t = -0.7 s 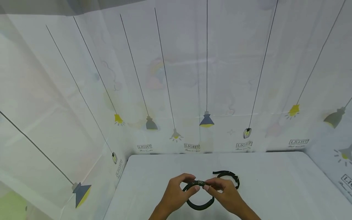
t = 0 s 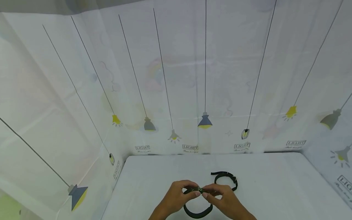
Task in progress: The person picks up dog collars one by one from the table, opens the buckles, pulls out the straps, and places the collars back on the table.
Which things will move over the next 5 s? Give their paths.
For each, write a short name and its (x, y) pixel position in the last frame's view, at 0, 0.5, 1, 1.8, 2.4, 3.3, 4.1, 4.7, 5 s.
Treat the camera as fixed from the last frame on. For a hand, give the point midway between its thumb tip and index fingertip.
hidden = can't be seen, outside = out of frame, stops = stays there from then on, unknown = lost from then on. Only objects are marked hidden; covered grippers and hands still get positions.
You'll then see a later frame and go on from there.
right hand: (206, 189) (208, 188) (208, 192) (212, 194) (208, 193) (210, 190) stops

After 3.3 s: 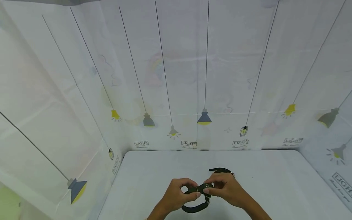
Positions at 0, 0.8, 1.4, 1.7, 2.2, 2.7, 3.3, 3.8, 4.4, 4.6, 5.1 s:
black dog collar with metal buckle: (197, 198) (196, 197) (196, 197) (196, 197) (196, 195) (197, 193) (197, 189) stops
left hand: (204, 188) (203, 189) (202, 188) (202, 187) (201, 186) (201, 185) (198, 181) (197, 179) (201, 183) (202, 186) (201, 187)
right hand: (208, 186) (208, 186) (208, 184) (210, 184) (212, 182) (210, 179) (210, 182) (210, 182) (208, 183) (208, 185) (206, 185)

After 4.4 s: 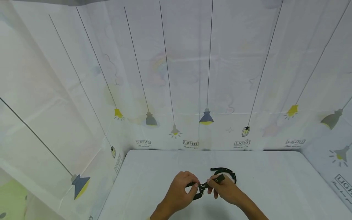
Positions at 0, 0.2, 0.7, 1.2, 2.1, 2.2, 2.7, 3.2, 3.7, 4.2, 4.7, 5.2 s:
black dog collar with metal buckle: (200, 188) (200, 189) (200, 189) (200, 189) (202, 189) (202, 189) (201, 187) (199, 184) (199, 184) (197, 186) (195, 188) (192, 189)
right hand: (210, 182) (209, 184) (207, 184) (206, 185) (207, 185) (208, 185) (209, 183) (208, 180) (208, 179) (208, 178) (203, 181) (202, 186)

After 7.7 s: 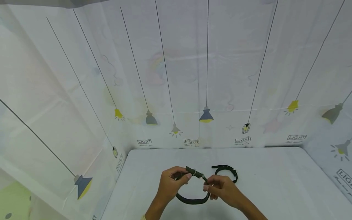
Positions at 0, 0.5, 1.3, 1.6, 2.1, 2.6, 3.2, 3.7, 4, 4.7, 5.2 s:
black dog collar with metal buckle: (193, 188) (194, 189) (200, 192) (203, 189) (210, 187) (215, 190) (217, 196) (218, 200) stops
left hand: (195, 172) (195, 171) (187, 166) (183, 167) (182, 173) (180, 178) (179, 191) (179, 194) (177, 195) (178, 195) (179, 192)
right hand: (208, 185) (208, 181) (226, 179) (233, 176) (243, 178) (251, 180) (259, 192) (260, 197) (259, 199) (263, 203) (262, 198)

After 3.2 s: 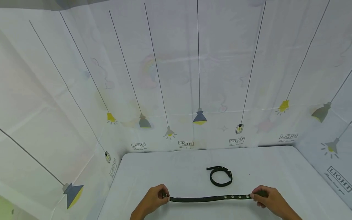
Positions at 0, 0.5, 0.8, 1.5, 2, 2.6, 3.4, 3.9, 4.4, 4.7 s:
black dog collar with metal buckle: (211, 199) (212, 203) (212, 203) (213, 204) (214, 204) (214, 208) stops
black dog collar with metal buckle: (221, 176) (221, 176) (221, 176) (221, 176) (221, 176) (221, 176) (220, 177) (214, 177) (203, 189) (199, 194)
left hand: (174, 195) (173, 198) (172, 198) (173, 198) (174, 196) (174, 185) (196, 188) (193, 182) (197, 175) (202, 180)
right hand: (253, 192) (254, 197) (254, 199) (257, 203) (256, 198) (254, 183) (231, 173) (222, 169) (214, 179) (210, 186)

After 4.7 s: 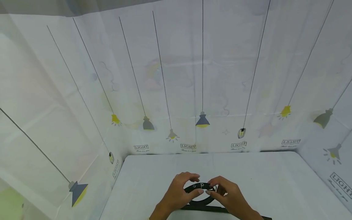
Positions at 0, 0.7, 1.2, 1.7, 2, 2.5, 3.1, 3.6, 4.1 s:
black dog collar with metal buckle: (202, 193) (201, 197) (203, 199) (202, 199) (202, 199) (203, 201) (202, 200) stops
left hand: (205, 182) (207, 193) stops
right hand: (212, 188) (211, 193) (214, 197) (214, 197) (213, 198) (216, 198) (211, 196) (218, 193) (211, 191)

